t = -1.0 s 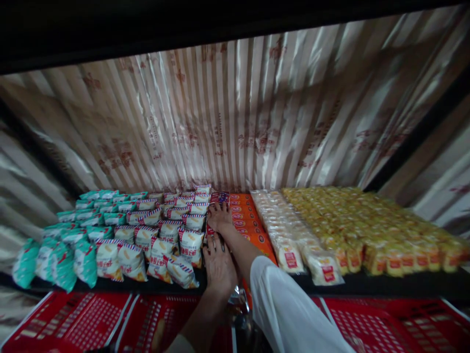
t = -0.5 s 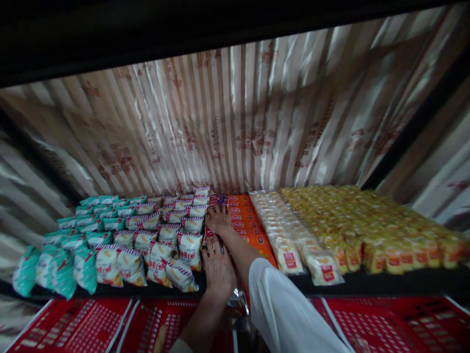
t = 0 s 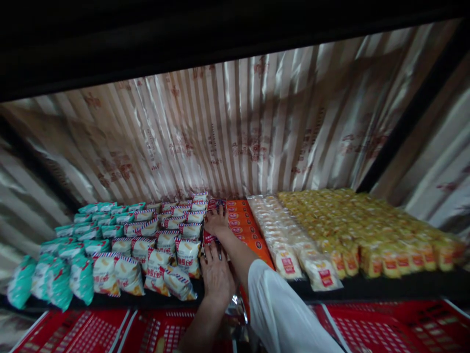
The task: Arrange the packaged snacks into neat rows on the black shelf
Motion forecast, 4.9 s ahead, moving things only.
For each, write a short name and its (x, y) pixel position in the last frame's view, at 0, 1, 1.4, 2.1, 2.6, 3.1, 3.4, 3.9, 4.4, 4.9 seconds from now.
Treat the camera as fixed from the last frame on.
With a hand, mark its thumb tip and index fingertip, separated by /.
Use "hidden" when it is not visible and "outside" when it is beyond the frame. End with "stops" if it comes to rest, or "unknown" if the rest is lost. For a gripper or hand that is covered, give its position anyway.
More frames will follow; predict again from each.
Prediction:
right hand: (206, 221)/(207, 215) (206, 220)/(209, 212) (220, 217)/(222, 211) (212, 227)/(214, 217) (211, 227)/(214, 218) (211, 226)/(213, 218) (211, 227)/(214, 216) (211, 225)/(214, 217) (210, 225)/(213, 216) (213, 222)/(215, 215)

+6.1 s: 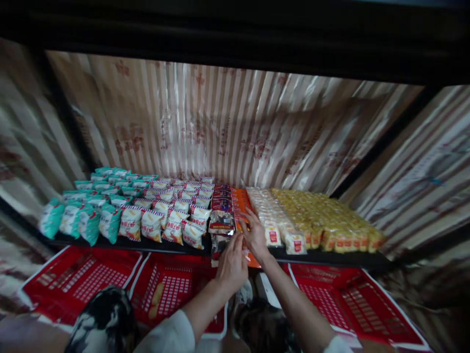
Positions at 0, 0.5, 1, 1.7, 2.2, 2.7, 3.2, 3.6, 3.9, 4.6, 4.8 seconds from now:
white snack bag with striped edge: (193, 234) (193, 234) (193, 234) (194, 230) (197, 227) (199, 227) (200, 226) (200, 227) (199, 227) (197, 232) (197, 232)
left hand: (241, 253)/(242, 234) (196, 307)/(207, 299) (172, 308)/(185, 302) (173, 263)/(184, 250) (182, 250)/(193, 236) (184, 249)/(194, 234) (187, 250)/(198, 235) (186, 251)/(196, 235) (186, 252)/(197, 237) (184, 267)/(195, 254) (182, 280)/(193, 273)
right hand: (242, 219)/(238, 215) (208, 286)/(202, 277) (183, 300)/(181, 293) (190, 247)/(192, 233) (194, 243)/(197, 230) (195, 246)/(197, 230) (197, 253)/(198, 233) (196, 254)/(198, 233) (196, 255)/(199, 234) (192, 271)/(191, 250) (189, 286)/(185, 267)

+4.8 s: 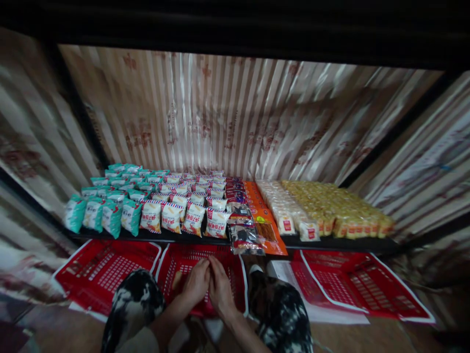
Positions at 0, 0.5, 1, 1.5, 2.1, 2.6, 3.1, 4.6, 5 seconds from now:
left hand: (206, 268)/(215, 262) (202, 289)/(210, 285) (199, 294)/(208, 290) (196, 287)/(206, 285) (188, 257)/(197, 249) (195, 236)/(203, 226) (196, 240)/(205, 227) (196, 231)/(198, 218) (196, 230)/(195, 217)
right hand: (213, 274)/(208, 256) (208, 295)/(201, 276) (206, 300)/(197, 281) (204, 290)/(193, 280) (211, 249)/(207, 232) (213, 238)/(210, 221) (214, 240)/(210, 223) stops

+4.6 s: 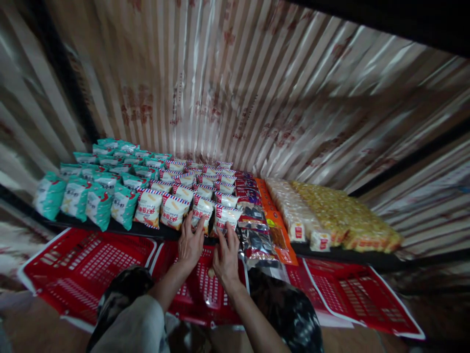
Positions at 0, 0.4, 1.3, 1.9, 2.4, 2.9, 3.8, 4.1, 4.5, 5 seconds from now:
left hand: (200, 231)/(205, 217) (200, 230)/(202, 216) (201, 232)/(204, 217) (204, 241)/(212, 229) (228, 261)/(240, 247) (268, 252)/(270, 233) (276, 249)/(271, 231) (277, 249)/(271, 231) (276, 250)/(272, 233) (269, 228)/(264, 218)
right hand: (221, 247)/(217, 228) (223, 248)/(219, 228) (223, 249)/(218, 230) (226, 256)/(222, 233) (257, 212)/(251, 197) unknown

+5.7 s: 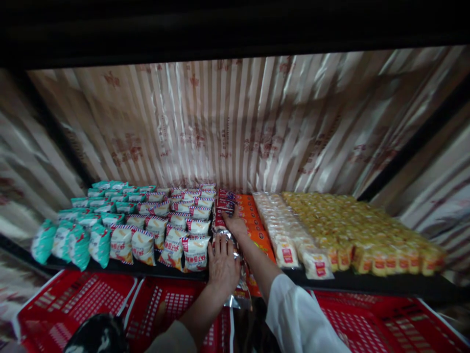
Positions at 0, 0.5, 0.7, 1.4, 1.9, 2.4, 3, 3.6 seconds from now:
left hand: (235, 257)/(231, 239) (232, 256)/(229, 238) (230, 256)/(228, 238) (233, 259)/(228, 240) (235, 259)/(230, 239) (233, 258)/(228, 239) (229, 261)/(224, 238) (214, 281)/(219, 267)
right hand: (224, 211)/(238, 207) (222, 211)/(234, 208) (221, 211)/(234, 206) (215, 209)/(217, 198) (215, 209)/(218, 201) (213, 209)/(215, 200) (237, 216)/(236, 212) (253, 252)/(251, 243)

